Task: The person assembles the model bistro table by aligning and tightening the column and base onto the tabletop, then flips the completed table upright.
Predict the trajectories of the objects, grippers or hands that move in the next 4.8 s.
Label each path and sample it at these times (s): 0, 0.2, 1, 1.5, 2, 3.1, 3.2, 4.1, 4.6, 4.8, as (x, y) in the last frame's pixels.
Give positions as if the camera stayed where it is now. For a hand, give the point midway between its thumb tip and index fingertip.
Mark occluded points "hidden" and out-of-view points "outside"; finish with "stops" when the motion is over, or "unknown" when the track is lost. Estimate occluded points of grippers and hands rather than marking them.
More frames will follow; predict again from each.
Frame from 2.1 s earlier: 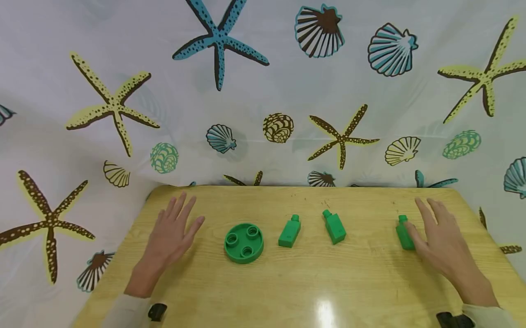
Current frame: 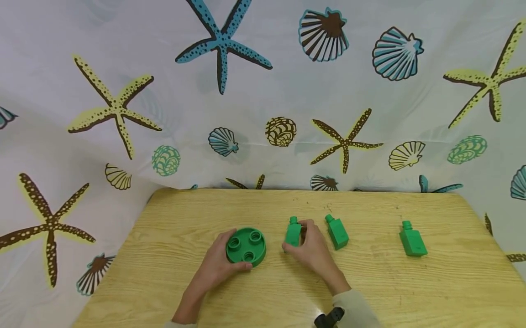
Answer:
round green base with three sockets: (246, 248) (246, 248) (268, 252) (285, 259) (286, 262) (290, 261) stops
green block leg with threaded tip: (293, 233) (296, 233) (314, 239) (318, 244) (314, 248) (308, 255) (309, 255) (305, 259) (303, 257) (300, 258)
right hand: (274, 225) (277, 226) (293, 228) (300, 233) (296, 233) (291, 240) (291, 240) (292, 245) (285, 242) (283, 246)

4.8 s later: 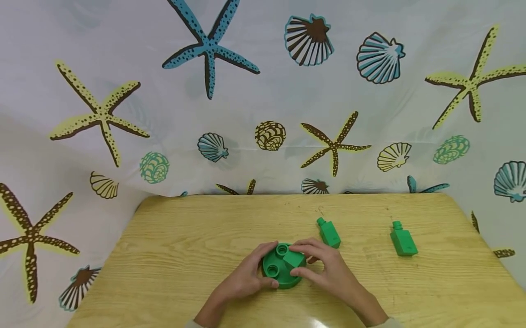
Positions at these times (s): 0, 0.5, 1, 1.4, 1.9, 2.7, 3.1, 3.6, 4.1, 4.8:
left hand: (265, 251) (265, 251) (265, 251) (264, 251) (263, 252) (264, 251) (264, 251) (264, 252) (263, 246) (286, 249)
right hand: (274, 250) (277, 245) (274, 244) (279, 243) (280, 244) (279, 250) (279, 251) (279, 252) (301, 230) (310, 228)

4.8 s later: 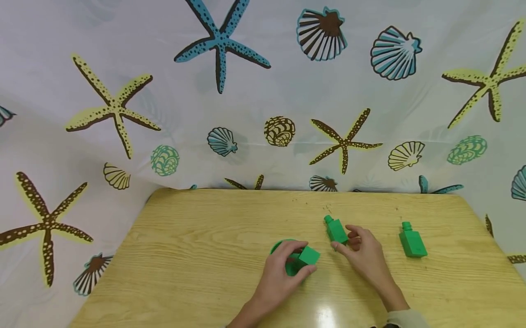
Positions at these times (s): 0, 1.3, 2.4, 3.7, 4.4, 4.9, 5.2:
round green base with three sockets: (288, 260) (293, 246) (296, 252) stops
green block leg with threaded tip: (307, 259) (287, 251) (280, 248) stops
green block leg with threaded tip: (336, 231) (337, 237) (332, 235) (313, 250) (308, 252) (304, 252) (301, 250)
left hand: (293, 245) (280, 242) (270, 235) stops
right hand: (317, 225) (325, 231) (318, 221) (295, 236) (296, 240) (291, 239) (287, 241)

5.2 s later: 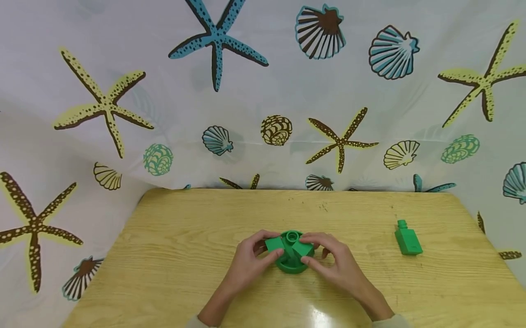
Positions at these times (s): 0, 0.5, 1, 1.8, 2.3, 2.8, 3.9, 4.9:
green block leg with threaded tip: (277, 247) (277, 248) (277, 248) (278, 247) (278, 248) (277, 248) (272, 243) (275, 233)
left hand: (267, 234) (267, 234) (267, 234) (268, 235) (267, 235) (267, 236) (287, 243) (290, 240)
right hand: (284, 241) (284, 239) (284, 233) (292, 234) (289, 240) (288, 242) (335, 219) (378, 228)

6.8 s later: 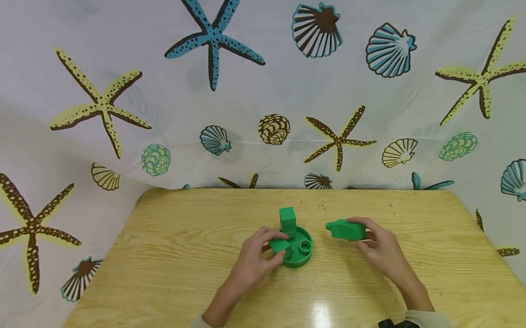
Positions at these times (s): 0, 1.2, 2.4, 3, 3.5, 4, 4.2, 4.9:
green block leg with threaded tip: (347, 230) (318, 238) (309, 246) (306, 246) (302, 245) (301, 243) (301, 241) (305, 240)
right hand: (328, 225) (301, 225) (291, 233) (293, 233) (284, 232) (283, 231) (284, 229) (292, 226)

